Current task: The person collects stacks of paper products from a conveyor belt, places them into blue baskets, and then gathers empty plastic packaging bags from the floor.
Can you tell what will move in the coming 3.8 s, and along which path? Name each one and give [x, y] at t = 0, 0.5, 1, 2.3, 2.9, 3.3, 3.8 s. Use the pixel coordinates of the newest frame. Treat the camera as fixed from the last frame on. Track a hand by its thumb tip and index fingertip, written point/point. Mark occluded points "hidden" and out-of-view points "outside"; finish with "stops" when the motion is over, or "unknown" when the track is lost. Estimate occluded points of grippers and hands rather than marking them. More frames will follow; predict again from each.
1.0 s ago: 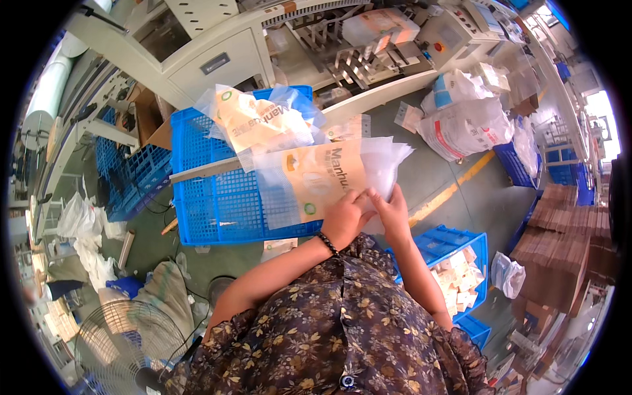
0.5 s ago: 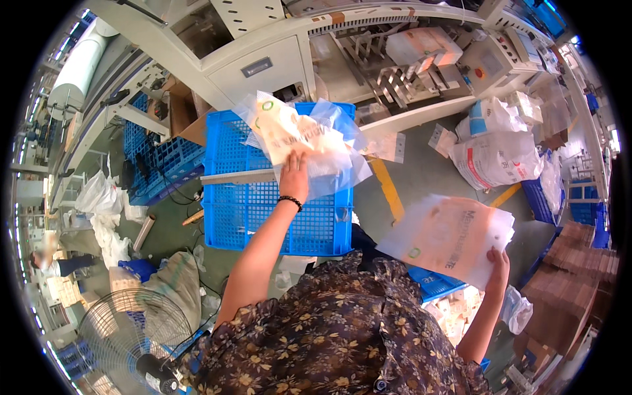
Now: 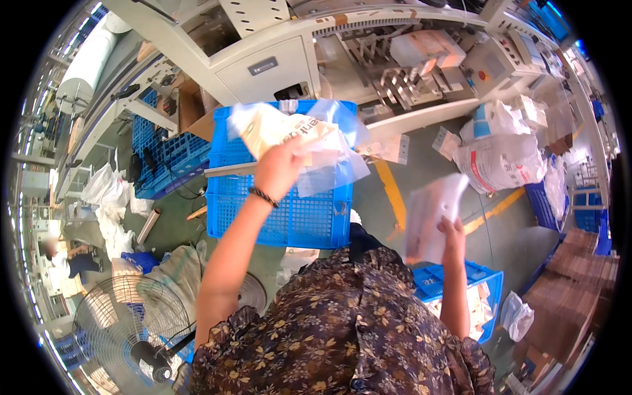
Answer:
stack of printed plastic bags: [433, 217] [393, 191] [374, 202] [395, 193] [370, 203] [364, 207] [382, 209]
clear and orange plastic bag: [286, 136] [333, 194] [342, 205] [352, 214] [357, 202] [350, 208] [319, 211]
left hand: [304, 155]/[303, 143] [380, 235]/[379, 199] [356, 222]/[352, 199] [287, 180]/[284, 180] [276, 179]/[273, 166] [273, 177]/[275, 176] [238, 182]/[229, 168]
right hand: [444, 217]/[441, 214] [390, 216]/[390, 210] [402, 222]/[403, 209] [416, 222]/[415, 208] [405, 213]/[407, 202] [397, 213]/[397, 202] [358, 212]/[362, 205]

